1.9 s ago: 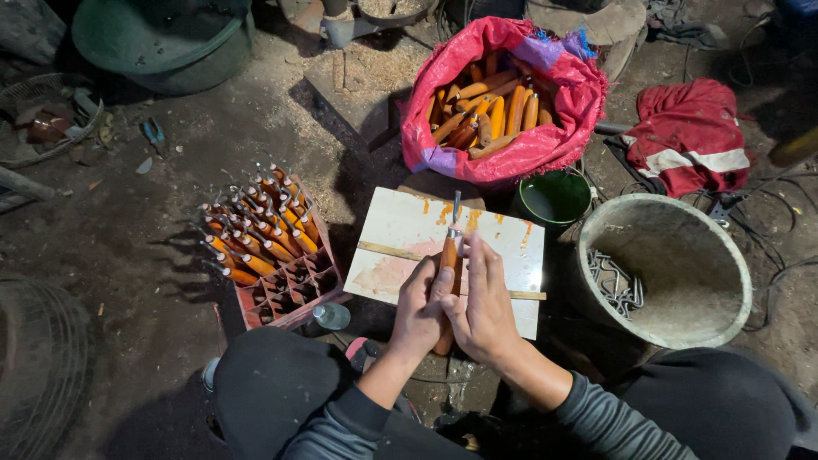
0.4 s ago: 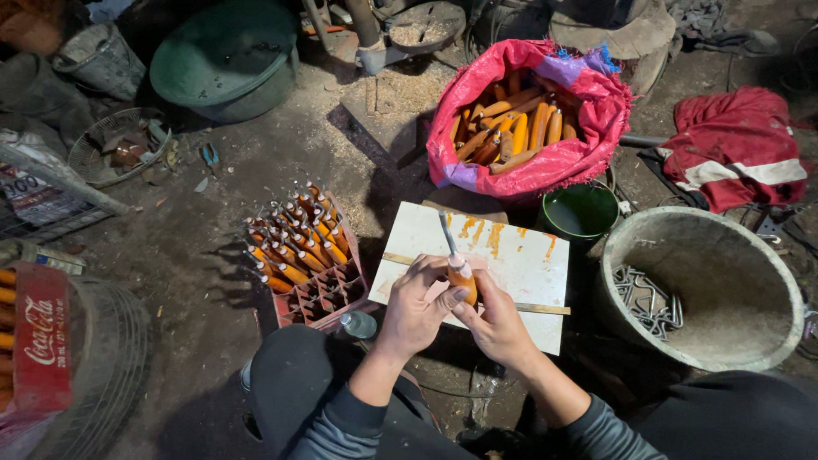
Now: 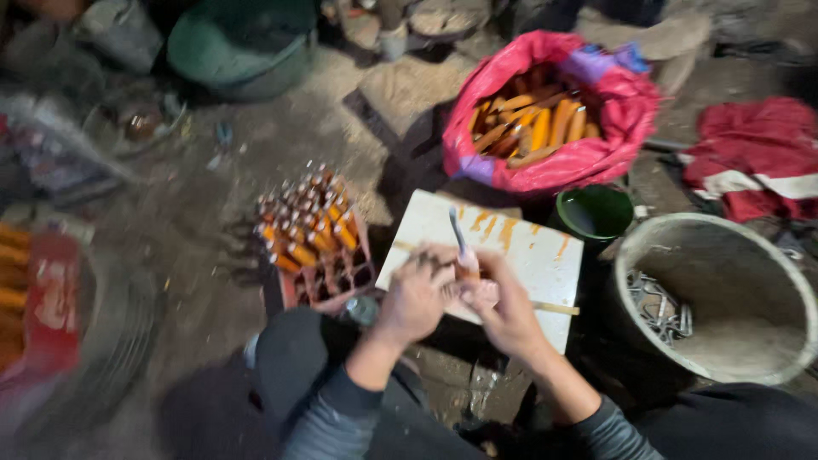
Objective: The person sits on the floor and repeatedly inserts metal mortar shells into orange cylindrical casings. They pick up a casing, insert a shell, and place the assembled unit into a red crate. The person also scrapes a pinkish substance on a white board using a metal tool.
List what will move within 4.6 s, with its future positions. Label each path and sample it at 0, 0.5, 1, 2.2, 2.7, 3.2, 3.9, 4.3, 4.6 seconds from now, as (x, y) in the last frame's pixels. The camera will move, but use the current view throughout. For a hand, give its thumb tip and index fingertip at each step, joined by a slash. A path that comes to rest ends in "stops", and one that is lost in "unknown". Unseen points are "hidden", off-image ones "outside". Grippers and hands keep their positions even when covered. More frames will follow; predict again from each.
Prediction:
orange-handled tool with fitted metal hook: (467, 268) (286, 242) (300, 261) (357, 241) (355, 248) (366, 237) stops
left hand: (473, 284)/(469, 260) (293, 240)/(284, 231) (295, 263)/(288, 254) (366, 253)/(362, 244) (363, 258)/(358, 246) (352, 229)/(341, 218) (499, 126)/(500, 125) (525, 123)/(522, 122) (500, 123)/(497, 122)
right hand: (468, 295)/(471, 258) (452, 305)/(461, 267) (496, 306)/(507, 280) (489, 310)/(501, 284) (488, 314)/(500, 288) (559, 281)/(577, 285) (577, 235)/(595, 237) (586, 237)/(597, 232) (588, 240)/(609, 238)

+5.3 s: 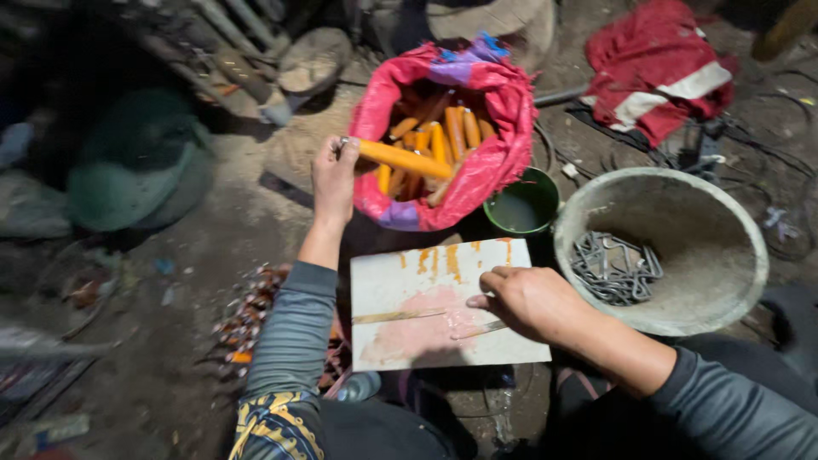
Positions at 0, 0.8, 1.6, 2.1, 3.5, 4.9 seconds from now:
orange cylindrical handle: (403, 158) (434, 363) (415, 363) (419, 389) (378, 317) (386, 321)
bent metal hook rod: hidden hidden hidden (612, 248) (467, 316) (469, 322)
left hand: (354, 139)/(355, 149) (451, 337)/(447, 324) (435, 336)/(426, 312) (452, 345)/(434, 310) (389, 327)/(373, 307) (396, 330)/(382, 308)
right hand: (475, 306)/(495, 291) (602, 260)/(621, 257) (565, 261)/(576, 258) (620, 211)/(612, 212) (473, 311)/(476, 303) (489, 310)/(485, 303)

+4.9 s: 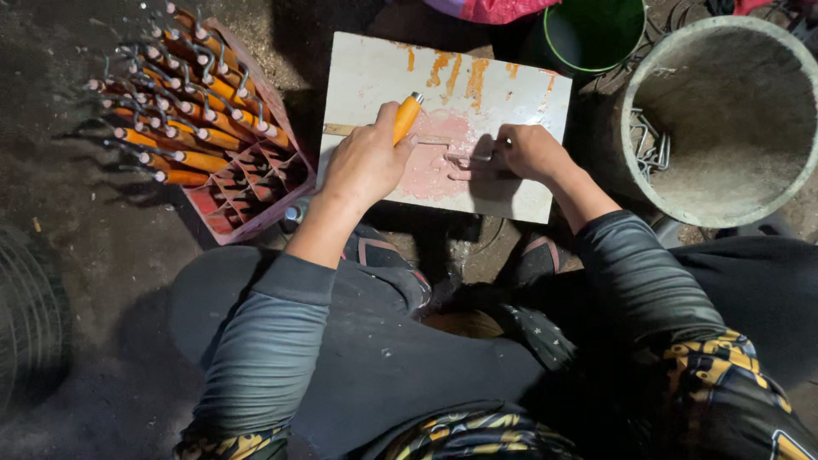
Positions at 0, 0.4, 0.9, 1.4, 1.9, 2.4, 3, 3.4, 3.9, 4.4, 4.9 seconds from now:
orange cylindrical handle: (400, 125) (405, 124) (408, 127) (407, 125) (443, 139) (445, 149) (435, 185) (434, 196) (429, 196) (407, 170) (415, 160)
bent metal hook rod: (476, 158) (476, 153) (480, 134) (511, 117) (534, 119) (545, 120) (490, 181) (479, 194) (478, 193) (530, 133) (488, 146)
left hand: (413, 139)/(395, 107) (414, 143)/(400, 109) (417, 145)/(400, 114) (418, 143)/(408, 113) (458, 160)/(451, 119) (454, 170)/(455, 128) (450, 197)/(451, 174) (443, 205)/(443, 183) (440, 207)/(435, 199) (416, 193)/(421, 165) (430, 181)/(429, 145)
right hand: (506, 147)/(501, 139) (494, 154)/(498, 153) (496, 151)/(499, 145) (525, 140)/(525, 161) (552, 144)/(538, 171) (558, 154)/(568, 152) (490, 207)/(503, 199) (502, 220)/(496, 206) (479, 219)/(492, 212) (549, 164)/(543, 180) (503, 172)/(493, 200)

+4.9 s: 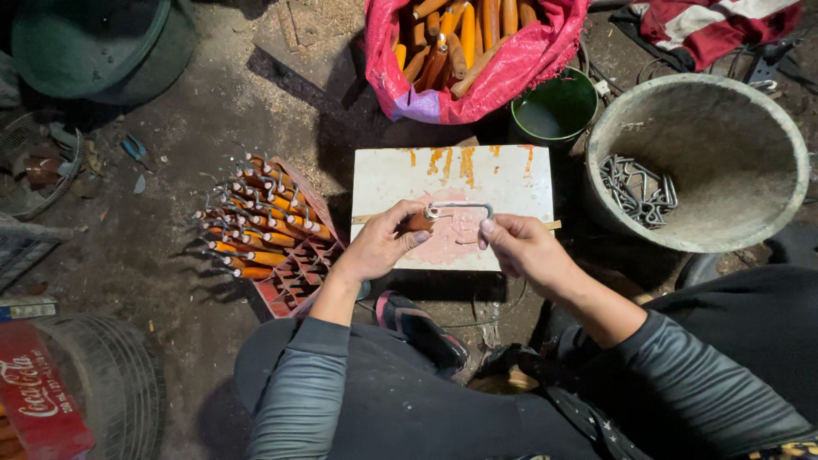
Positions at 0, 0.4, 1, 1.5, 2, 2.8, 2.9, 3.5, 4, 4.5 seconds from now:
orange cylindrical handle: (415, 222) (418, 223) (416, 226) (423, 247) (413, 248) (396, 219) (395, 217) (413, 213) (418, 224) (431, 247)
bent metal hook rod: (472, 206) (466, 211) (474, 208) (475, 226) (470, 227) (470, 235) (460, 235) (466, 203) (479, 206) (468, 240)
left hand: (428, 237)/(426, 210) (432, 233)/(429, 206) (417, 227)/(431, 222) (426, 242)/(430, 251) (416, 241)/(412, 259) (400, 230)/(388, 213) (399, 228)/(391, 213) (418, 229)/(421, 202) (420, 238)/(432, 210) (435, 258)/(447, 234)
right hand: (486, 224)/(484, 248) (479, 232)/(477, 256) (490, 223)/(498, 249) (490, 247)/(502, 245) (481, 244)/(496, 254) (478, 248)/(487, 255) (469, 243)/(480, 259) (483, 216)/(492, 242) (492, 227)/(512, 234) (474, 259)/(490, 254)

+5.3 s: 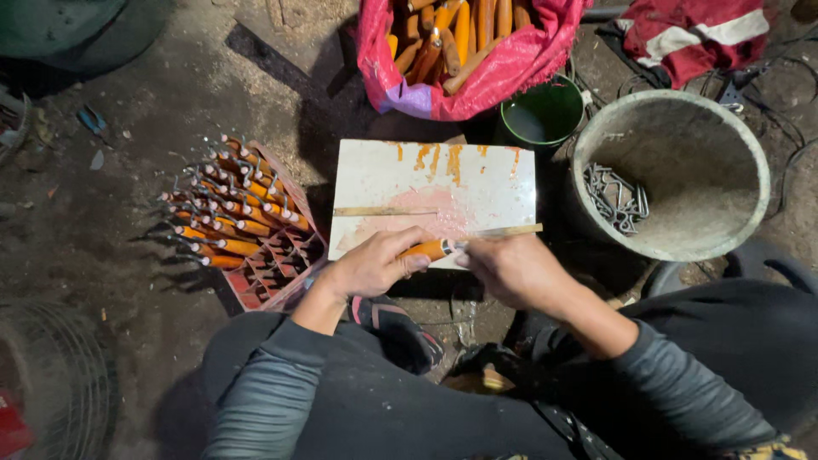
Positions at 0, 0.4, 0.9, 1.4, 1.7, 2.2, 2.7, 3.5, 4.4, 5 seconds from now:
orange cylindrical handle: (417, 253) (404, 268) (409, 267) (406, 270) (407, 273) (409, 272) (413, 264) (354, 231) (372, 193) (404, 210)
bent metal hook rod: (459, 247) (452, 254) (453, 257) (458, 257) (454, 265) (453, 258) (456, 258) (476, 211) (451, 188) (464, 207)
left hand: (426, 260)/(432, 246) (412, 261)/(426, 275) (425, 286)/(425, 257) (415, 254)/(428, 270) (417, 255)/(431, 274) (425, 267)/(435, 256) (422, 259)/(440, 257) (360, 232)/(362, 227) (390, 202)/(375, 187) (425, 224)/(413, 201)
right hand: (460, 259)/(480, 259) (460, 274)/(476, 270) (452, 279)/(469, 271) (473, 269)/(484, 259) (459, 279)/(467, 266) (458, 275)/(470, 268) (459, 274)/(470, 263) (489, 225)/(503, 244) (466, 202)/(477, 230) (477, 221)/(493, 251)

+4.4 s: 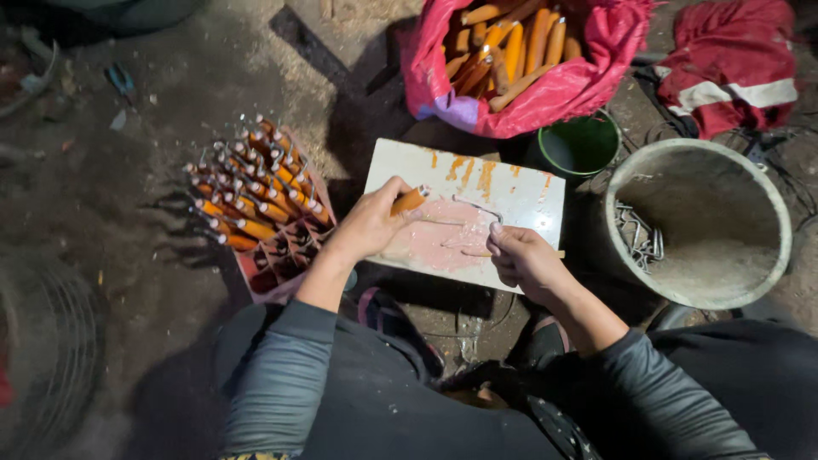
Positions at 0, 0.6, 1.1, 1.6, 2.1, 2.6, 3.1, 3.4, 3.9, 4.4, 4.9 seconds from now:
orange cylindrical handle: (404, 203) (438, 225) (436, 251) (448, 283) (435, 279) (441, 292) (440, 288) (428, 279) (432, 251) (432, 241) (451, 246)
bent metal hook rod: (483, 210) (498, 231) (502, 251) (484, 285) (489, 275) (484, 292) (493, 290) (507, 278) (488, 245) (487, 252) (495, 237)
left hand: (421, 214)/(407, 197) (458, 242)/(448, 218) (448, 270)/(450, 244) (463, 292)/(468, 289) (448, 299)/(446, 284) (456, 293)/(461, 307) (454, 307)/(458, 299) (440, 300)/(446, 287) (447, 270)/(454, 248) (451, 261)/(448, 238) (468, 260)/(466, 240)
right hand: (497, 225)/(503, 254) (510, 247)/(521, 279) (510, 272)/(529, 279) (485, 308)/(504, 304) (497, 299)/(512, 293) (496, 309)/(512, 301) (502, 308)/(521, 299) (540, 300)/(548, 289) (508, 271)/(504, 296) (501, 277)/(501, 305) (503, 264)/(495, 289)

